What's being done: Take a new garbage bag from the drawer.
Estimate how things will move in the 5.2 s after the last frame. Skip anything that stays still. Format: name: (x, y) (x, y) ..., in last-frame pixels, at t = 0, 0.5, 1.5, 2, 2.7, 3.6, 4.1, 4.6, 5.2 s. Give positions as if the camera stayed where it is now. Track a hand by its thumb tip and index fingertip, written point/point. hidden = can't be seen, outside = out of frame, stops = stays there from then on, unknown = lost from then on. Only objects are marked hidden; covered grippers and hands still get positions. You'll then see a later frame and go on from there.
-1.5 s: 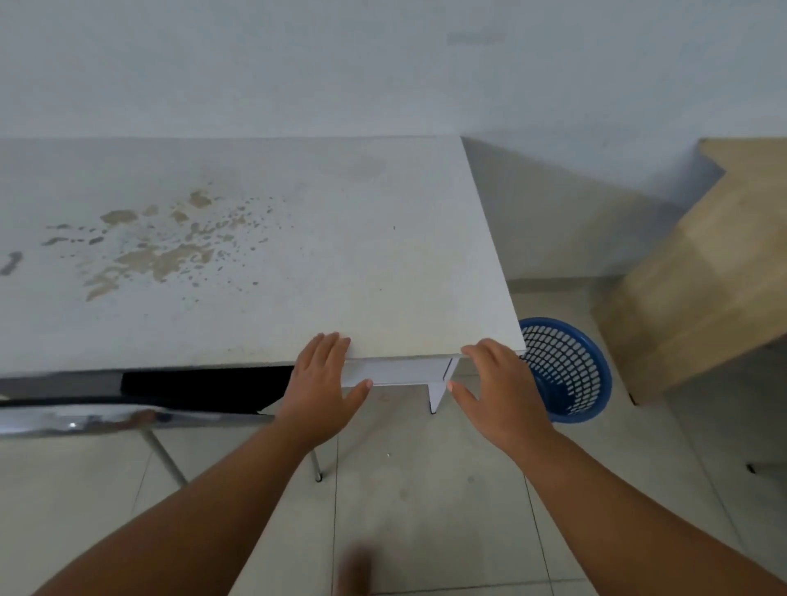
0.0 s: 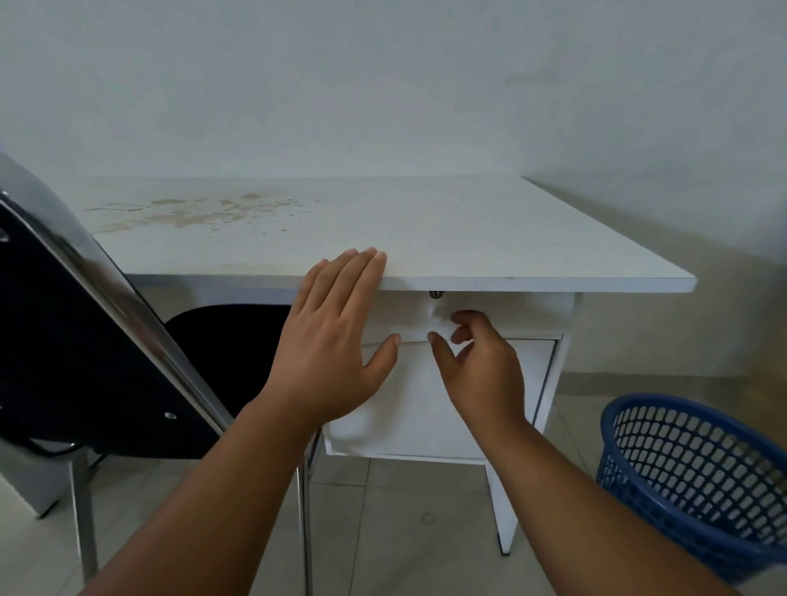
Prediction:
white desk drawer: (440, 316) (438, 322) (459, 420) (448, 459) (441, 448) (441, 448) (441, 448) (442, 420) (445, 355)
black garbage bag: hidden hidden (416, 351) (416, 351) (403, 368) (513, 190) (494, 229) (502, 226) (502, 226)
left hand: (393, 330)/(373, 256) (400, 330)/(378, 256) (413, 385)/(359, 297) (402, 406)/(348, 405) (384, 370)/(346, 301) (375, 340)/(338, 274) (372, 338)/(337, 276) (364, 316)/(336, 276) (396, 293)/(370, 267)
right hand: (433, 334)/(451, 320) (435, 329)/(443, 336) (495, 389)/(513, 387) (446, 390)/(514, 423) (428, 378)/(449, 373) (594, 154)/(582, 145) (579, 188)/(603, 225) (471, 406)/(543, 290) (473, 358)/(508, 334)

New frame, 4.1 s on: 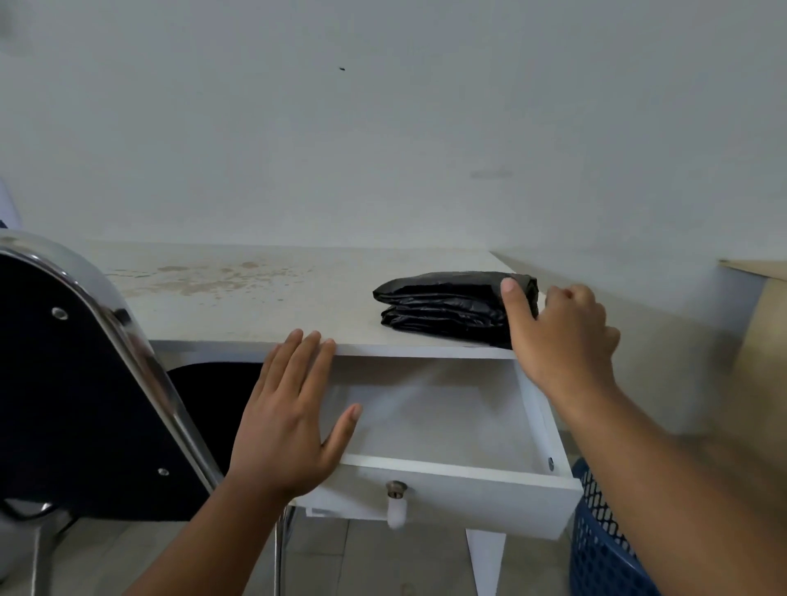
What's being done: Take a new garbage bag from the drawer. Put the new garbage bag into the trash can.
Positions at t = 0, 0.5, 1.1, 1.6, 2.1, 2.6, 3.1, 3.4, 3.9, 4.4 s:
white desk drawer: (413, 496) (415, 472) (420, 413) (411, 388) stops
black garbage bag: (455, 307) (460, 306) (460, 306) (460, 306) (606, 340) outside (766, 422) (758, 445) (748, 515) (734, 492)
left hand: (354, 398)/(326, 344) (348, 378)/(325, 343) (375, 358)/(354, 335) (421, 328)/(382, 283) (592, 334)/(594, 348) (759, 399)/(777, 420) (713, 393)/(730, 407) (686, 392)/(672, 389) (718, 419)/(730, 425) (675, 383)/(665, 377)
right hand: (514, 281)/(540, 305) (436, 457)/(493, 358) (440, 415)/(469, 394) (445, 389)/(459, 373) (680, 363)/(661, 365) outside outside (784, 424)/outside (736, 433)/(725, 428) (754, 400)/(755, 393)

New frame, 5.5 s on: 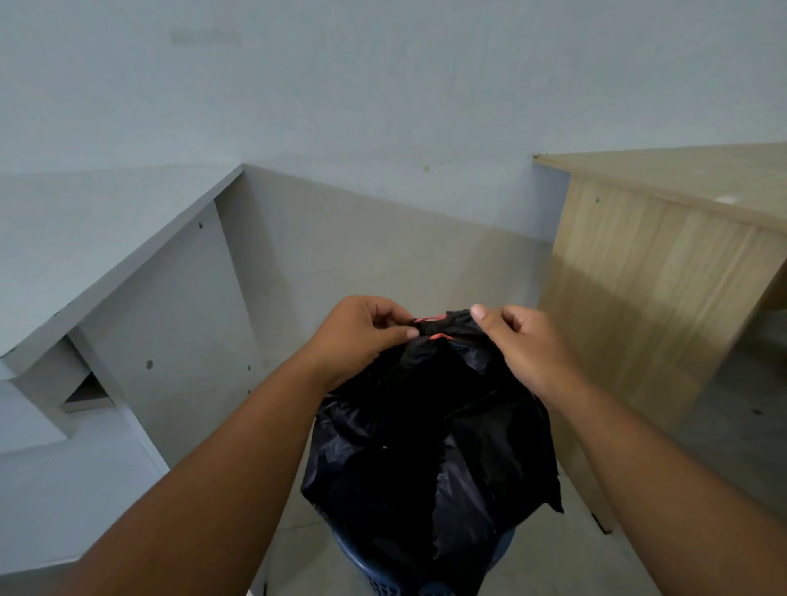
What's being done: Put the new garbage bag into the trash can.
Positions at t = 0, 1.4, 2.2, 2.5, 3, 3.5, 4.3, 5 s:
black garbage bag: (430, 449) (417, 475) (421, 477) (419, 479) (426, 476) (426, 475) (424, 479) (403, 506)
left hand: (410, 338)/(412, 331) (382, 418)/(381, 406) (383, 424)/(373, 428) (369, 452)/(340, 439) (365, 443)/(350, 450) (377, 442)/(367, 445) (352, 481)/(354, 476) (312, 584)/(313, 578)
right hand: (473, 308)/(499, 342) (442, 420)/(448, 400) (448, 405)/(472, 439) (471, 431)/(483, 435) (502, 421)/(502, 426) (507, 424)/(500, 452) (494, 464)/(500, 480) (470, 585)/outside

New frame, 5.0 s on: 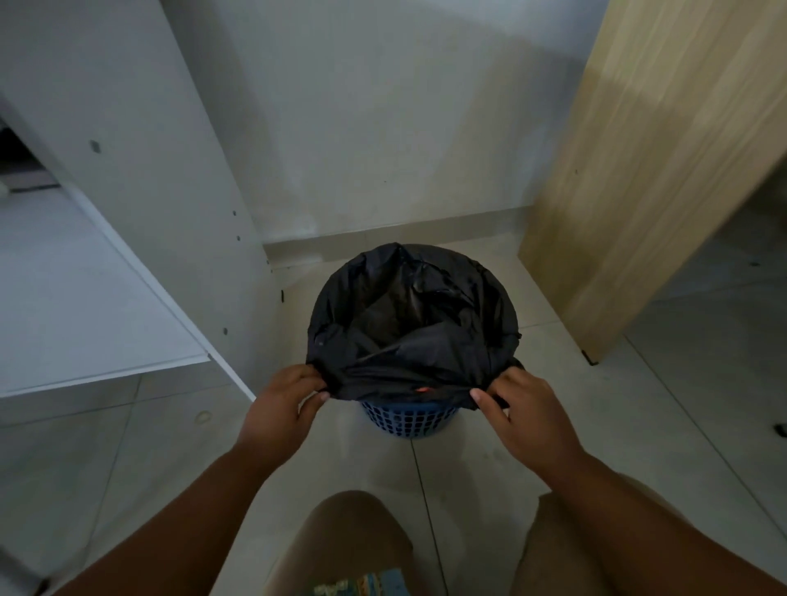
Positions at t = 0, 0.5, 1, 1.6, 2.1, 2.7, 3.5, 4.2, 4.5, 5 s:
black garbage bag: (412, 326) (415, 335) (421, 347) (422, 335) (423, 345) (418, 342) (424, 331) (429, 325) (431, 321) (431, 313)
left hand: (326, 392)/(326, 391) (312, 294)/(330, 317) (346, 265)/(355, 286) (373, 246)/(370, 264) (363, 266)/(360, 288) (347, 269)/(355, 289) (344, 264)/(345, 281) (326, 288)/(335, 301) (331, 290)/(337, 322) (323, 293)/(339, 311)
right hand: (478, 386)/(497, 409) (500, 280)/(506, 301) (481, 266)/(477, 287) (462, 250)/(461, 263) (468, 270)/(471, 287) (474, 269)/(471, 292) (500, 274)/(498, 287) (517, 287)/(501, 308) (516, 285)/(509, 311) (529, 296)/(522, 318)

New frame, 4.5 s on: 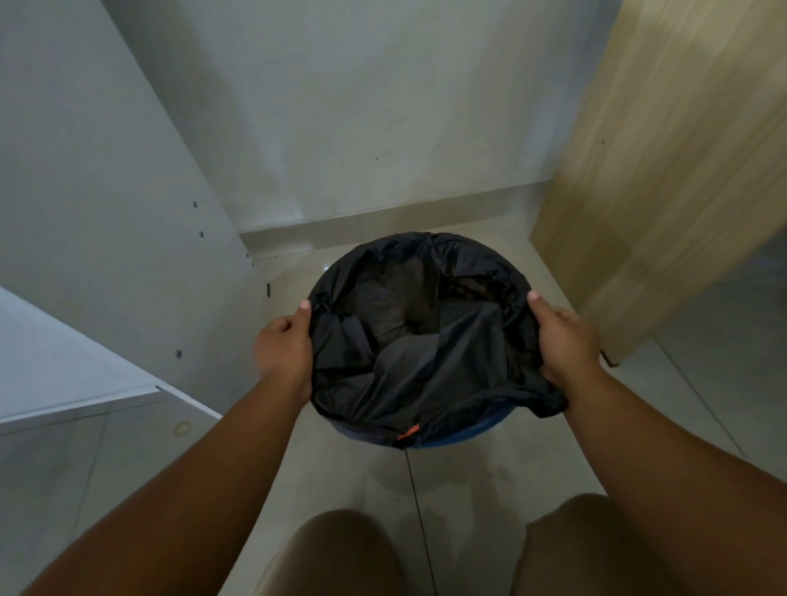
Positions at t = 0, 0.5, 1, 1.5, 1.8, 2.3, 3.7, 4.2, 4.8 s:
black garbage bag: (424, 334) (425, 323) (420, 334) (412, 318) (409, 306) (410, 307) (409, 301) (412, 319) (414, 324)
left hand: (304, 299)/(315, 334) (295, 302)/(316, 322) (301, 326)/(319, 353) (283, 307)/(305, 317) (301, 296)/(314, 315) (292, 311)/(306, 313) (331, 319)/(331, 326) (311, 317)/(321, 330) (340, 331)/(328, 328)
right hand: (527, 290)/(517, 320) (542, 302)/(534, 324) (530, 321)/(521, 327) (519, 305)/(499, 330) (503, 330)/(498, 311) (520, 337)/(512, 326) (494, 310)/(477, 326) (506, 333)/(503, 358) (498, 342)/(489, 350)

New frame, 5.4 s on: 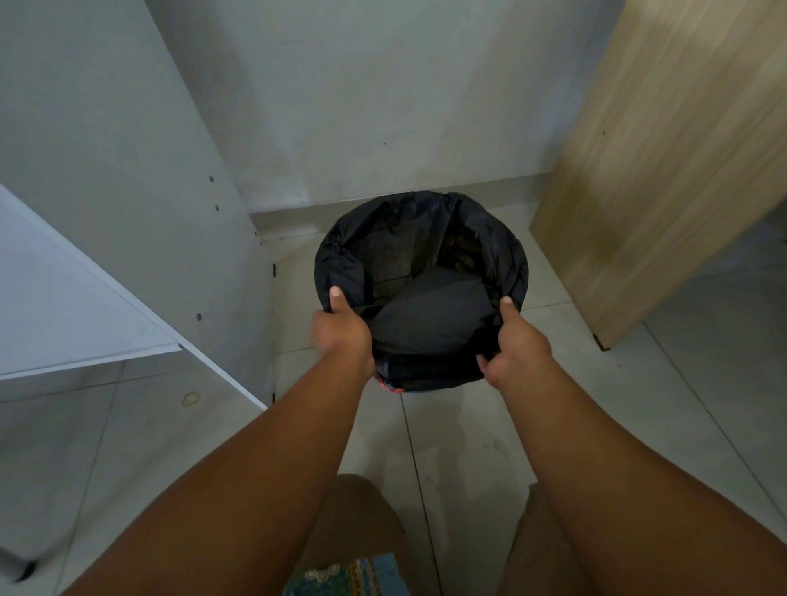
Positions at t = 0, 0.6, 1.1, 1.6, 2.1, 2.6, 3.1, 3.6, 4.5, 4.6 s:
black garbage bag: (422, 289) (423, 288) (431, 284) (428, 280) (427, 273) (427, 273) (423, 267) (439, 269) stops
blue mesh trash can: (421, 320) (421, 320) (427, 302) (423, 299) (421, 294) (419, 293) (415, 299) (426, 299) stops
left hand: (327, 289)/(337, 310) (320, 302)/(330, 321) (407, 320)/(370, 309) (406, 336)/(376, 307) (420, 335)/(368, 305) (418, 342)/(375, 306) (386, 335)/(359, 305) (357, 328)/(358, 295) (367, 297)/(372, 308) (364, 298)/(365, 315)
right hand: (498, 295)/(490, 320) (513, 298)/(489, 334) (467, 314)/(472, 337) (457, 333)/(464, 325) (446, 333)/(441, 326) (441, 332)/(434, 328) (468, 310)/(464, 321) (450, 335)/(441, 339) (443, 338)/(433, 340) (443, 339)/(432, 341)

